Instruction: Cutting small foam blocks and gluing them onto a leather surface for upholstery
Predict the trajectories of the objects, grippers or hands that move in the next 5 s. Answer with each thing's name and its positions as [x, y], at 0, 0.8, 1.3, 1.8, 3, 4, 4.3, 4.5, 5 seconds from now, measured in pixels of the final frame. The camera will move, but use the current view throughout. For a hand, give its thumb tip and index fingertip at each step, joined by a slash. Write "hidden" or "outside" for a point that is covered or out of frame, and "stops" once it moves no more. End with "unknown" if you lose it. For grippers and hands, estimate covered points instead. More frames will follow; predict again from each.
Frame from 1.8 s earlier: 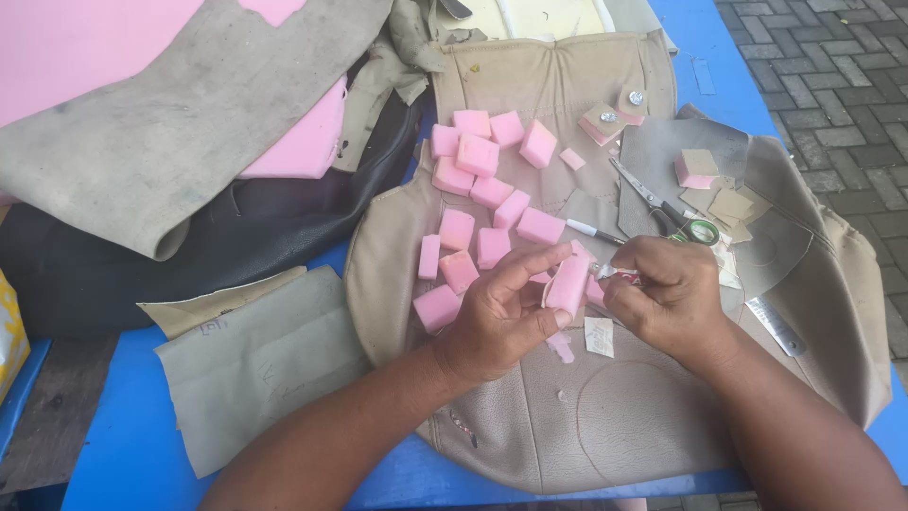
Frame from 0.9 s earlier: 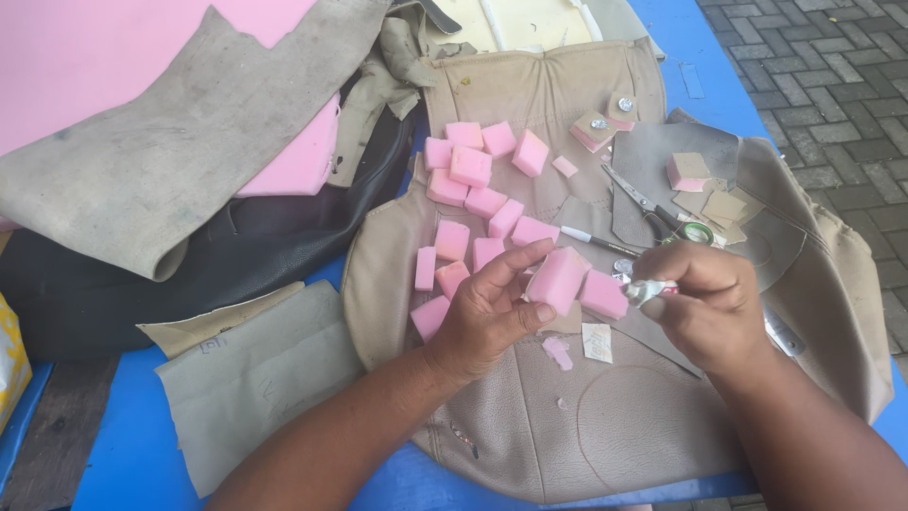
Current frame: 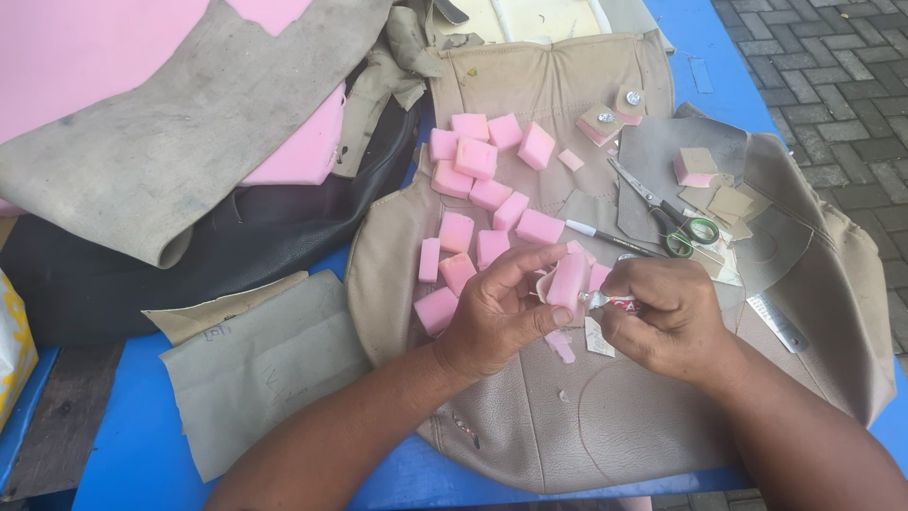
glue tube: [613, 302] [608, 220] stops
pink foam block: [566, 282] [533, 256] [535, 256] [550, 262] [557, 272] [556, 278] [559, 281] [565, 259] [568, 264]
tan leather square: hidden [561, 312] [584, 285] [573, 273] [558, 293] [556, 291] [562, 297] [565, 275] [570, 276]
left hand: [574, 315]/[568, 250] [525, 271]/[522, 227] [528, 275]/[520, 229] [545, 290]/[543, 242] [567, 308]/[554, 260] [563, 299]/[560, 275] [557, 293]/[565, 278] [555, 274]/[549, 250] [572, 294]/[554, 248]
right hand: [604, 298]/[606, 305] [598, 252]/[585, 236] [595, 280]/[584, 269] [595, 270]/[591, 263] [575, 283]/[565, 263] [573, 291]/[557, 272] [567, 298]/[554, 278] [574, 278]/[564, 258] [572, 291]/[567, 252]

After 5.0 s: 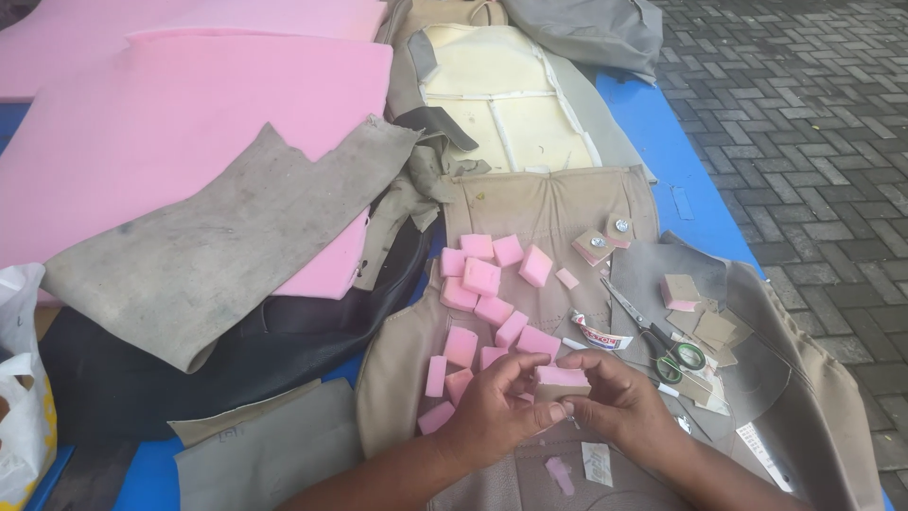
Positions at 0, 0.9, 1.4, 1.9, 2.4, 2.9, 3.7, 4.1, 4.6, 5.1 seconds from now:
glue tube: [600, 335] [600, 335] [600, 335] [600, 335] [595, 330] [577, 321] [596, 335] stops
pink foam block: [562, 376] [659, 296] [672, 289] [684, 283] stops
tan leather square: [562, 393] [655, 307] hidden hidden hidden hidden hidden hidden hidden hidden
tan leather square with white backing: hidden hidden hidden hidden [492, 406] [492, 406] [491, 420] [523, 378] [517, 382] [536, 398]
left hand: [564, 411]/[549, 360] [555, 408]/[558, 384] [553, 408]/[559, 390] [549, 409]/[556, 390] [496, 349]/[510, 368] [441, 339]/[464, 363] [496, 362]/[505, 376] [511, 386]/[522, 372] [519, 390]/[520, 387] [549, 402]/[538, 389]
right hand: [565, 404]/[560, 366] [667, 315]/[673, 296] [666, 288]/[686, 278] [730, 303]/[728, 286] [616, 351]/[606, 333] [571, 379]/[560, 359] [515, 423]/[505, 403] [550, 390]/[540, 371] [561, 383]/[549, 378] [558, 395]/[553, 392]

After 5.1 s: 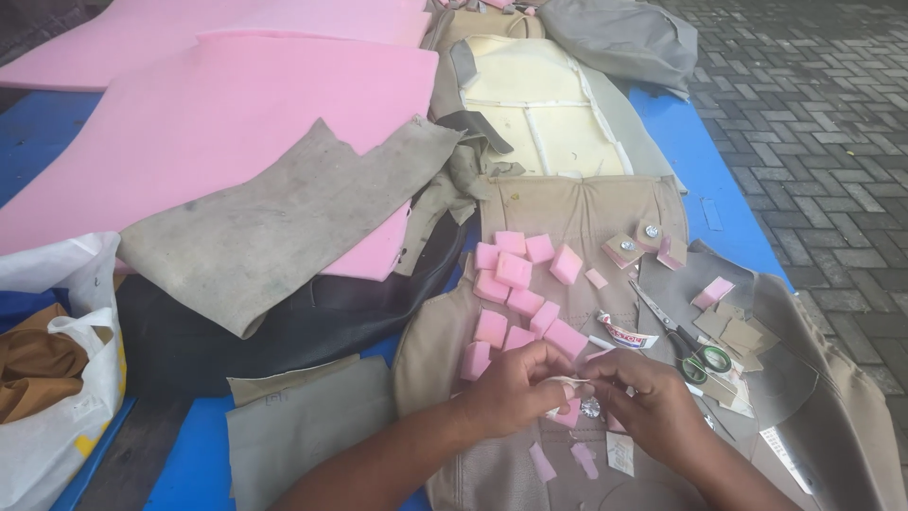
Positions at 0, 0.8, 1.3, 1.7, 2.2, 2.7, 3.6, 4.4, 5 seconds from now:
tan leather square with white backing: [570, 386] [558, 374] [560, 374] [562, 378] [565, 382] [565, 385] [569, 382] [629, 348] [611, 346]
scissors with green and black handles: [680, 336] [680, 336] [680, 336] [680, 336] [680, 336] [680, 336] [692, 320] [651, 371] [635, 371]
left hand: [583, 390]/[572, 379] [558, 360]/[562, 360] [556, 360]/[564, 358] [560, 368]/[565, 367] [562, 372]/[566, 371] [560, 375]/[564, 376] [562, 373]/[567, 374] [614, 334]/[616, 334] [603, 332]/[602, 332]
right hand: [590, 385]/[586, 382] [684, 362]/[677, 361] [708, 388]/[700, 384] [714, 364]/[727, 346] [691, 374]/[700, 379] [766, 404]/[757, 407] [703, 339]/[706, 325] [660, 411]/[643, 362] [631, 378]/[642, 364]

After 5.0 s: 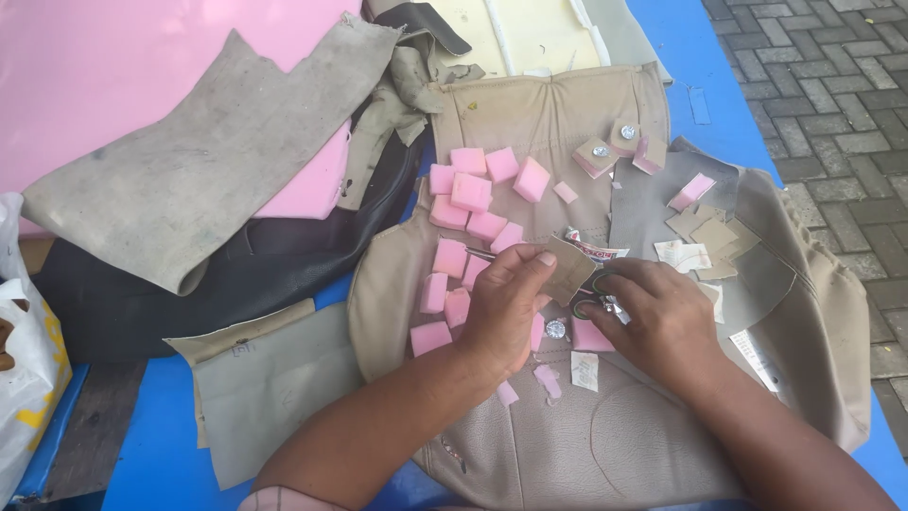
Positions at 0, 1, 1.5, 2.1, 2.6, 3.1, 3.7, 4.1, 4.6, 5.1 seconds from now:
tan leather square with white backing: [565, 270] [508, 282] [505, 285] [512, 292] [520, 300] [520, 320] [517, 327] [518, 308] [531, 330] [538, 324]
scissors with green and black handles: [587, 295] [569, 315] [563, 323] [558, 322] [560, 322] [560, 324] [555, 322] [559, 319] [561, 329] [586, 316]
left hand: [556, 256]/[557, 255] [521, 294]/[521, 295] [517, 297]/[509, 311] [520, 312]/[491, 318] [516, 294]/[499, 316] [522, 300]/[501, 322] [522, 302]/[519, 318] [528, 301]/[515, 267] [537, 320]/[542, 302] [546, 318]/[555, 295]
right hand: [590, 301]/[600, 285] [593, 373]/[597, 356] [578, 378]/[615, 355] [570, 378]/[607, 355] [580, 381]/[585, 365] [582, 385]/[587, 367] [573, 378]/[578, 368] [584, 375]/[594, 365] [623, 383]/[597, 387] [631, 387]/[597, 387]

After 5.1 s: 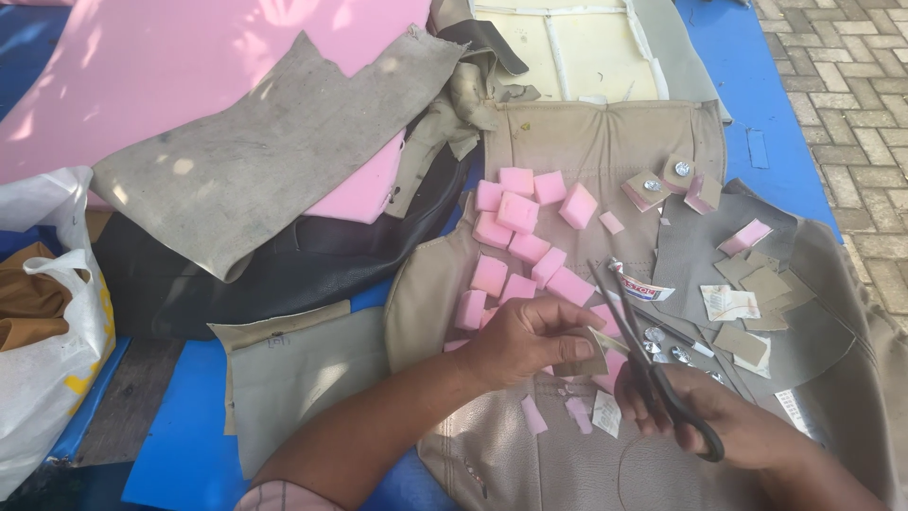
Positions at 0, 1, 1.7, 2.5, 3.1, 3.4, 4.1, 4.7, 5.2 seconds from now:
tan leather square with white backing: [579, 353] [595, 373] [634, 296] [623, 317] [610, 318] [600, 326] hidden hidden hidden
pink foam block: [518, 212] [518, 212] [549, 249] [580, 323] [589, 311] [586, 310] [613, 319] [586, 323] [587, 332]
scissors with green and black handles: [638, 353] [586, 431] stops
left hand: [589, 349]/[599, 326] [582, 372]/[612, 324] [541, 270]/[557, 219] [574, 329]/[604, 288] [599, 342]/[605, 291] [585, 331]/[597, 290] [572, 337]/[578, 278] [580, 331]/[585, 307] [589, 344]/[596, 309]
right hand: [687, 436]/[639, 428] [616, 403]/[618, 369] [656, 299]/[658, 286] [645, 312]/[646, 299] [626, 313]/[633, 302] [617, 324]/[632, 303] [623, 334]/[632, 317] [641, 335]/[640, 296] [626, 332]/[618, 308]

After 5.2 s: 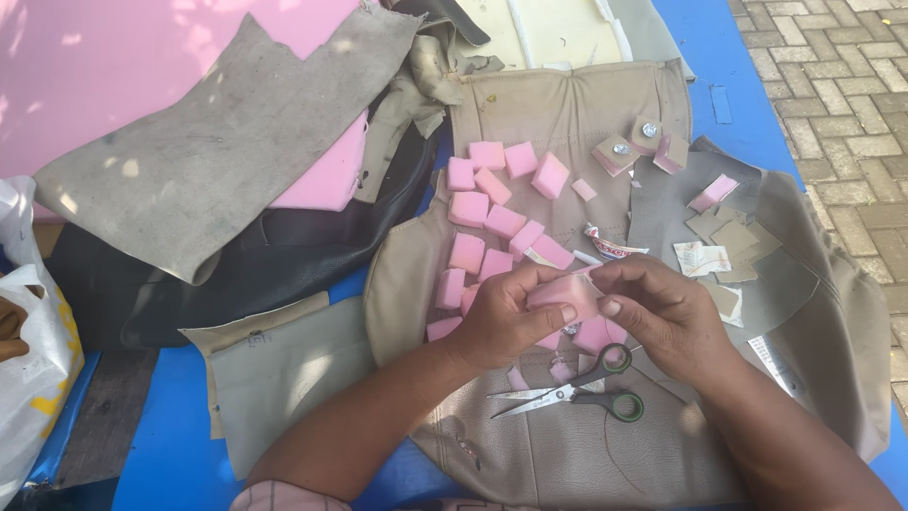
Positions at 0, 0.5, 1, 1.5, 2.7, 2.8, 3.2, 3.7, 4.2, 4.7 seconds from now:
pink foam block: [565, 298] [542, 278] [525, 263] [545, 292] [546, 299] [548, 299] [552, 306] [553, 317] [554, 321] [550, 324]
scissors with green and black handles: [572, 392] [572, 396] [627, 415] [613, 327] [596, 326] [598, 326] [598, 326] [595, 326] [596, 328] [608, 320]
left hand: [568, 311]/[573, 276] [547, 285]/[550, 258] [524, 267]/[530, 237] [547, 304]/[555, 274] [552, 308]/[553, 277] [553, 309]/[554, 280] [559, 315]/[563, 285] [563, 327]/[566, 302] [560, 331]/[568, 306] [552, 332]/[565, 306]
right hand: [603, 296]/[595, 273] [621, 418]/[616, 381] [673, 471]/[684, 426] [616, 393]/[633, 373] [594, 391]/[632, 378] [596, 392]/[620, 377] [592, 393]/[608, 373] [587, 401]/[614, 372] [588, 399]/[618, 371] [597, 381]/[607, 383]

